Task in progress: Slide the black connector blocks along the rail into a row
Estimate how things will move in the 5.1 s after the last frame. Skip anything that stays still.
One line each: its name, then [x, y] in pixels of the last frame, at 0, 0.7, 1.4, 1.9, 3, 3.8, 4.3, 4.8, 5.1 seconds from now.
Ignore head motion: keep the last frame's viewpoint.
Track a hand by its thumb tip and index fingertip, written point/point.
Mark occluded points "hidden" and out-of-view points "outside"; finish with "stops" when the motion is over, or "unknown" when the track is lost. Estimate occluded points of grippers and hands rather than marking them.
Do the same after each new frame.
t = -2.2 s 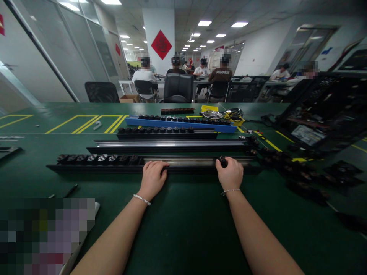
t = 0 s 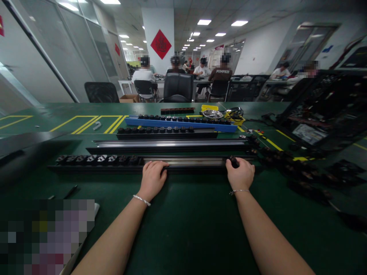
black connector block: [234, 162] [238, 162] [243, 162] [245, 162] [252, 162] [257, 162] [262, 163] [264, 163] [265, 163]
right hand: [229, 161]/[232, 161] [233, 161]/[236, 160] [237, 160]/[240, 160] [240, 161]/[244, 160] [246, 161]/[251, 161] [251, 161]/[256, 160] [256, 161]/[261, 160] stops

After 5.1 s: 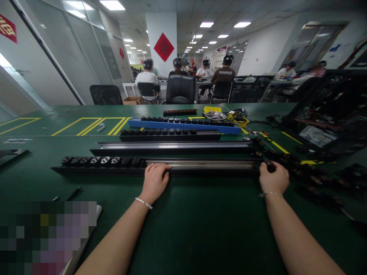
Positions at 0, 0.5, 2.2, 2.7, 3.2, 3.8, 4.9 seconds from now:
black connector block: [271, 167] [276, 167] hidden hidden [293, 177] hidden hidden
left hand: [167, 173]/[170, 168] [167, 172]/[171, 168] [166, 171]/[169, 169] [165, 171]/[168, 169] [161, 168]/[162, 163] [141, 164]/[135, 161] [146, 163]/[141, 162]

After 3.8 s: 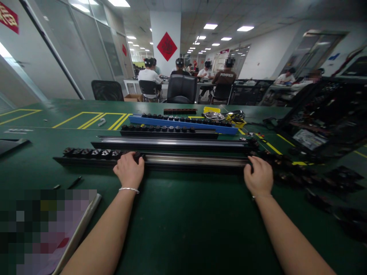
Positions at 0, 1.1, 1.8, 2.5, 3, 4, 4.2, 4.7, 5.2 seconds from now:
black connector block: [138, 157] [142, 157] [146, 157] [148, 158] [152, 157] [157, 157] [159, 157] [162, 157] [165, 157]
left hand: [141, 157]/[135, 154] [145, 156]/[141, 156] [148, 157]/[144, 155] [150, 159]/[144, 156] [154, 159]/[149, 158] [157, 159]/[153, 158] [158, 159]/[155, 158] [159, 160]/[157, 157] [161, 161]/[160, 158]
right hand: [247, 165]/[247, 157] [233, 163]/[231, 158] stops

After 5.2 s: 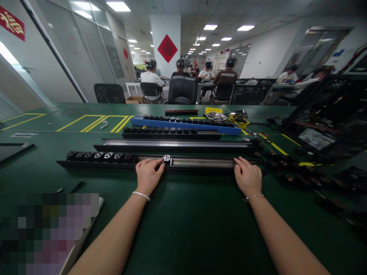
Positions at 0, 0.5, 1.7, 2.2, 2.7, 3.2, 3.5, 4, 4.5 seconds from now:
black connector block: [167, 160] [169, 160] [174, 160] [177, 160] [178, 161] [180, 161] stops
left hand: [163, 164]/[162, 160] [165, 165]/[164, 162] [169, 170]/[170, 163] [170, 172]/[173, 164] [172, 174]/[175, 164] [173, 176]/[177, 164] stops
right hand: [237, 165]/[234, 160] [237, 165]/[234, 160] [237, 165]/[234, 159] [237, 166]/[234, 159] [237, 166]/[234, 159] [237, 166]/[234, 159] [237, 166]/[234, 159] [229, 167]/[226, 159] [189, 164]/[191, 157]

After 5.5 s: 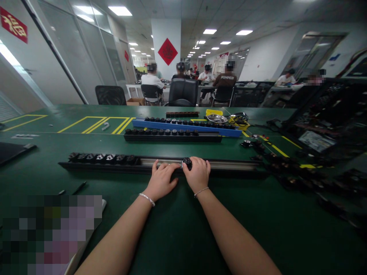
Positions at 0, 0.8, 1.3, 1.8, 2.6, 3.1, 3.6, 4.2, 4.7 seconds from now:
black connector block: [187, 163] [189, 163] [191, 163] [192, 163] [195, 163] [197, 163] [197, 163] [199, 163] [202, 163]
right hand: [185, 163]/[188, 160] [188, 163]/[190, 160] [189, 163]/[192, 160] [190, 163]/[193, 160] [193, 163]/[196, 160] [195, 163]/[198, 160] [196, 163]/[199, 161] [197, 164]/[200, 160] [201, 164]/[203, 160]

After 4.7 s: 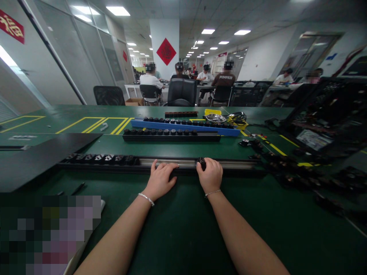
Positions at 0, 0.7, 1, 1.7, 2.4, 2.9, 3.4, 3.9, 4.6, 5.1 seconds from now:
black connector block: [201, 163] [205, 163] [206, 163] [207, 163] [211, 163] [214, 163] [217, 163] [218, 164] stops
right hand: [199, 163]/[202, 160] [202, 163]/[205, 160] [204, 163]/[206, 161] [205, 164]/[207, 164] [208, 164]/[211, 164] [211, 164]/[214, 164] [213, 164]/[216, 164] [215, 165]/[218, 164] [217, 165]/[219, 165] [218, 165]/[221, 166]

